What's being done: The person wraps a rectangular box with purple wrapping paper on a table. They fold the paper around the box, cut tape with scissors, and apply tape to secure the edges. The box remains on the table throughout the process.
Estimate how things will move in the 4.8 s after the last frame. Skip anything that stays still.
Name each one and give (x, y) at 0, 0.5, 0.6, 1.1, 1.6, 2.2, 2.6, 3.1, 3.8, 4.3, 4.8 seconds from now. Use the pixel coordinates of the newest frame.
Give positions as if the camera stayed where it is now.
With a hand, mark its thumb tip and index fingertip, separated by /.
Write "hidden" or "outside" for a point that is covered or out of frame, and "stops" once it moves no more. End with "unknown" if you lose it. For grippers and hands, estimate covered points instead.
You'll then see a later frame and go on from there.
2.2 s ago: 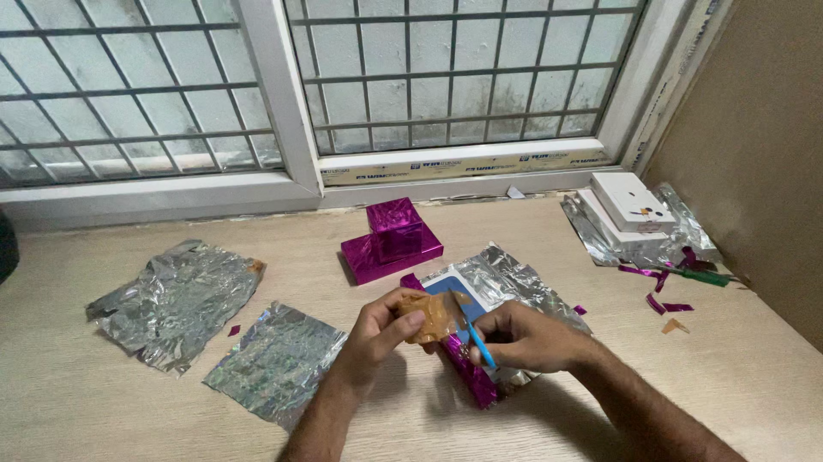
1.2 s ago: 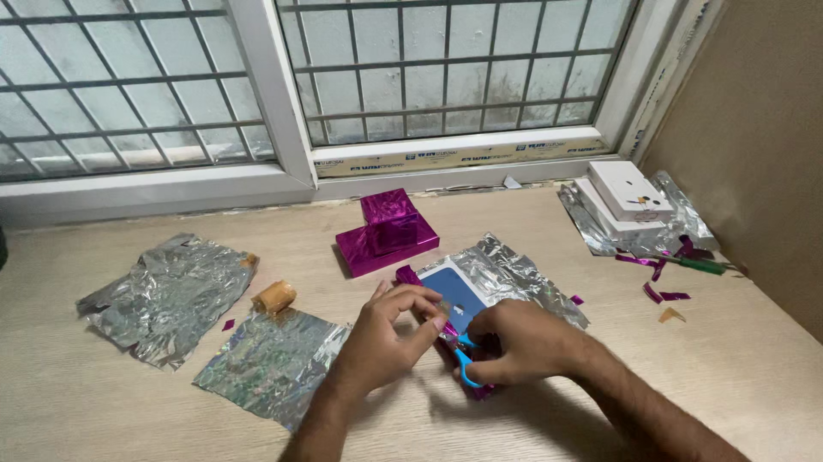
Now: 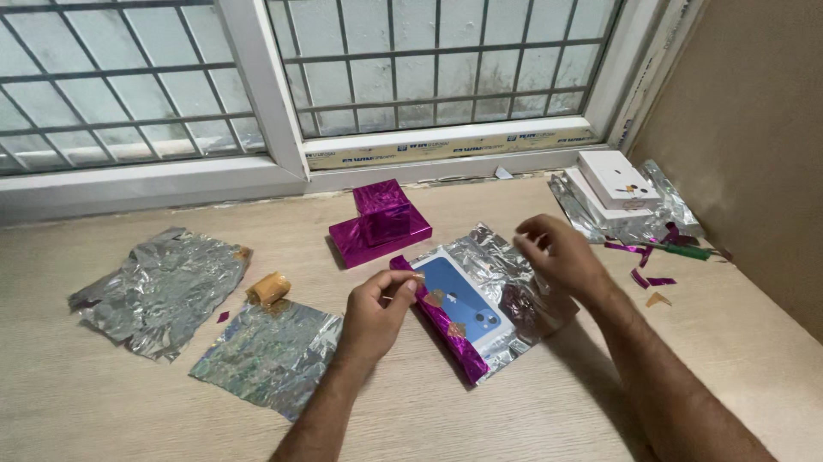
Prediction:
purple foil wrapping paper: (495, 293) (495, 293) (495, 293) (460, 325) (458, 328) (458, 329) (457, 328) (458, 331) (482, 304) (502, 296) (493, 284)
blue and white phone box: (458, 300) (458, 300) (458, 300) (458, 300) (458, 300) (458, 300) (458, 300) (458, 300) (458, 300) (458, 300) (475, 308)
small piece of brown tape: (419, 278) (430, 280) (437, 277) (425, 270) (417, 272) (420, 274) hidden hidden hidden hidden hidden
left hand: (416, 285)/(421, 280) (421, 288)/(429, 282) (411, 289)/(415, 280) (430, 309)/(405, 275) (435, 313)/(403, 270) (435, 310)/(405, 269) (433, 309)/(411, 272) (435, 314)/(406, 273) (430, 303)/(418, 278) (461, 348)/(450, 295) (497, 331)/(490, 297)
right hand: (513, 244)/(515, 236) (438, 282)/(439, 279) (444, 276)/(446, 275) (432, 263)/(434, 265) (417, 272)/(431, 271) (423, 263)/(438, 255) (421, 276)/(444, 245) (415, 276)/(451, 235) (482, 242)/(511, 209) (523, 270)/(532, 270) (519, 260)/(525, 258)

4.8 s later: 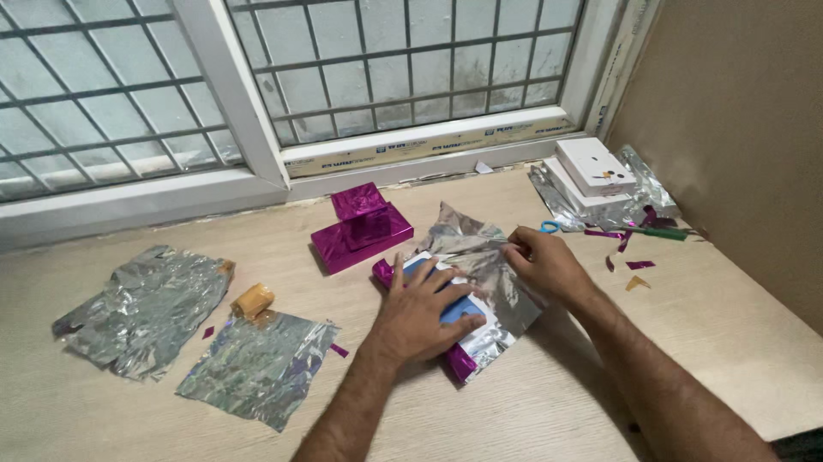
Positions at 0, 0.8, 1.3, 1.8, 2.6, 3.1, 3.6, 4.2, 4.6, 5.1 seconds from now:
purple foil wrapping paper: (478, 276) (475, 289) (456, 309) (438, 311) (421, 315) (422, 319) (412, 317) (434, 295) stops
blue and white phone box: (450, 302) (450, 302) (445, 308) (421, 300) (415, 311) (419, 316) hidden hidden hidden hidden
left hand: (483, 322)/(476, 289) (448, 311)/(446, 292) (437, 313)/(438, 288) (399, 281)/(399, 262) (379, 277)/(361, 262) (392, 270)/(394, 250) (363, 267)/(368, 253) (418, 329)/(421, 290) (418, 329)/(419, 291) (419, 330)/(413, 287)
right hand: (503, 250)/(509, 248) (479, 257)/(479, 263) (450, 286)/(452, 286) (422, 352)/(434, 268) (415, 374)/(426, 267) (417, 370)/(424, 266) (425, 375)/(416, 284) (468, 320)/(430, 267) (470, 320)/(445, 290) (460, 309)/(448, 294)

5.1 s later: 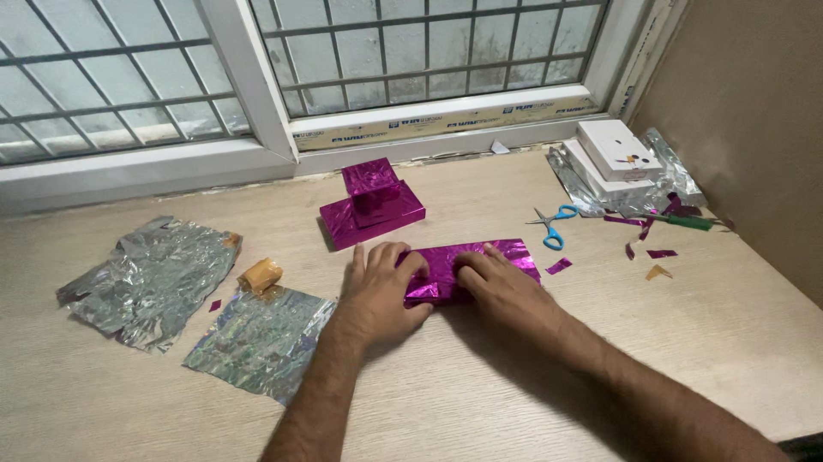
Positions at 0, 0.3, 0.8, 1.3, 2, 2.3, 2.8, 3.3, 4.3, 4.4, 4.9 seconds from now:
purple foil wrapping paper: (446, 272) (440, 270) (449, 272) (459, 266) (455, 269) (460, 268) (494, 256) (478, 264) (480, 245) (472, 244) (461, 246)
left hand: (429, 313)/(423, 269) (431, 315)/(416, 265) (429, 311)/(398, 261) (437, 299)/(426, 268) (436, 301)/(429, 254) (450, 292)/(450, 257) (443, 290)/(442, 258) (443, 290)/(441, 258) (447, 282)/(432, 249) (440, 286)/(432, 257) (433, 289)/(426, 265)
right hand: (471, 293)/(459, 277) (470, 298)/(460, 278) (473, 289)/(463, 264) (475, 284)/(475, 255) (469, 280)/(460, 252) (469, 281)/(460, 251) (525, 222)/(512, 203) (488, 273)/(480, 243) (466, 287)/(468, 255) (457, 288)/(461, 258) (492, 253)/(495, 238)

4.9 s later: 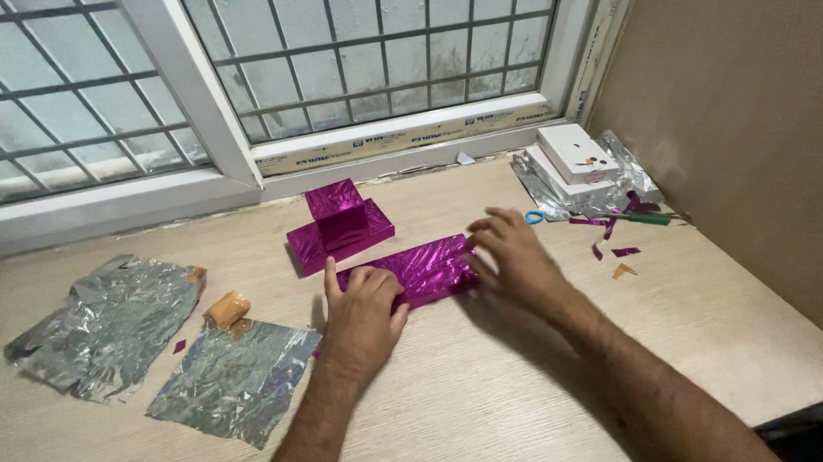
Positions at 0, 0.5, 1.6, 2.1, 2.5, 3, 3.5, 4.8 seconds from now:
brown tape roll: (226, 309) (226, 309) (282, 252) (329, 257) (274, 244) (393, 272) (401, 303) (402, 310)
square silver foil sheet: (233, 379) (233, 379) (299, 332) (325, 331) (319, 333) (265, 347) stops
left hand: (410, 308)/(401, 284) (412, 309)/(403, 288) (268, 246)/(274, 227) (308, 252)/(321, 236) (256, 246)/(271, 231) (384, 265)/(385, 257) (417, 302)/(418, 307) (410, 322)/(419, 322)
right hand: (466, 265)/(467, 250) (518, 244)/(514, 226) (504, 242)/(506, 220) (358, 306)/(361, 288) (344, 312)/(353, 284) (418, 267)/(423, 271) (428, 293)/(427, 297) (469, 276)/(467, 288)

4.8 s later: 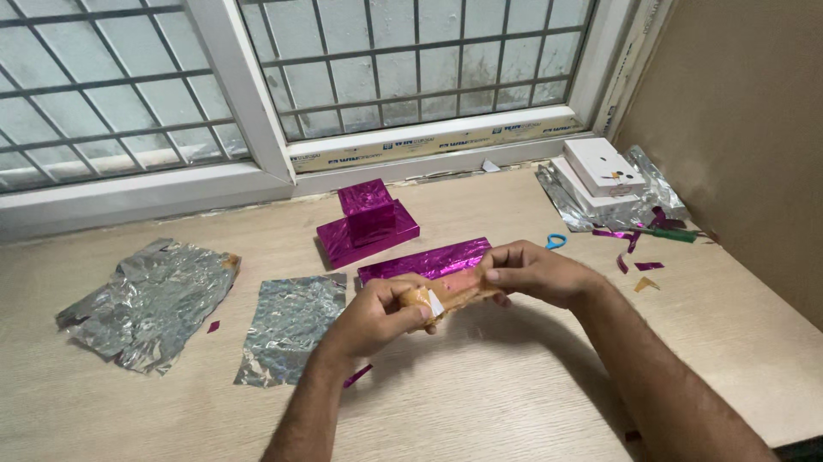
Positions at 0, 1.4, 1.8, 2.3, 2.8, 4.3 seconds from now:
blue-handled scissors: (553, 244) (555, 256) (547, 250) (548, 264) (538, 223) (487, 260)
brown tape roll: (419, 303) (415, 305) (414, 303) (413, 304) (406, 294) (405, 293)
left hand: (426, 316)/(434, 317) (423, 295)/(426, 300) (422, 297)/(423, 300) (420, 298)/(421, 303) (410, 288)/(419, 285) (416, 286)/(428, 278)
right hand: (485, 275)/(483, 288) (557, 266)/(560, 249) (555, 263)/(562, 261) (558, 274)/(569, 269) (549, 232)/(548, 225) (472, 275)/(477, 268)

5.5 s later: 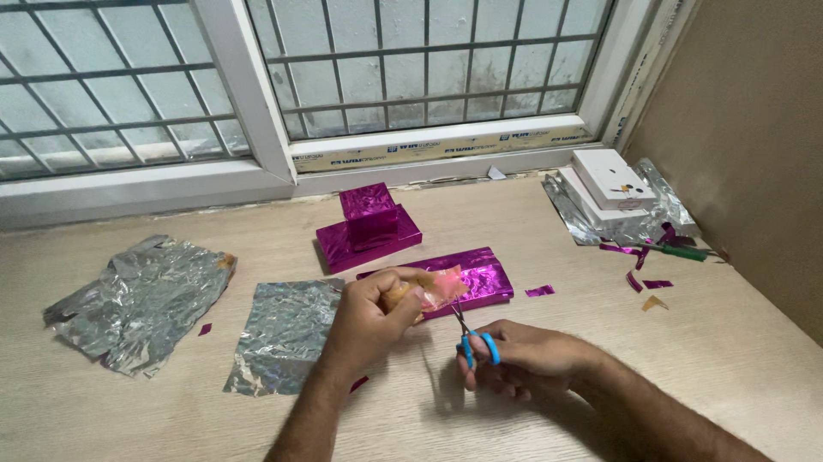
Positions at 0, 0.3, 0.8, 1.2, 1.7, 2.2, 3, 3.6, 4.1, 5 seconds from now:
blue-handled scissors: (471, 339) (469, 335) (469, 335) (469, 328) (470, 341) (507, 365) (514, 386) (507, 390) (520, 381) (491, 340)
brown tape roll: (406, 295) (401, 297) (398, 297) (400, 297) (395, 295) (394, 325) (413, 350) (406, 351) (380, 307) (280, 263)
small piece of brown tape: hidden hidden hidden hidden hidden hidden hidden hidden (468, 357) (459, 303)
left hand: (419, 297)/(428, 284) (420, 295)/(427, 282) (415, 290)/(425, 279) (418, 295)/(429, 284) (407, 285)/(423, 280) (405, 312)/(385, 326) (419, 340)/(414, 345) (419, 343)/(402, 349) (383, 295)/(378, 303) (459, 306)/(445, 313)
right hand: (475, 341)/(473, 378) (474, 341)/(475, 378) (471, 340)/(477, 374) (474, 331)/(473, 373) (473, 346)/(473, 385) (515, 394)/(524, 387) (526, 418)/(534, 402) (517, 417)/(532, 411) (529, 410)/(538, 404) (486, 360)/(505, 364)

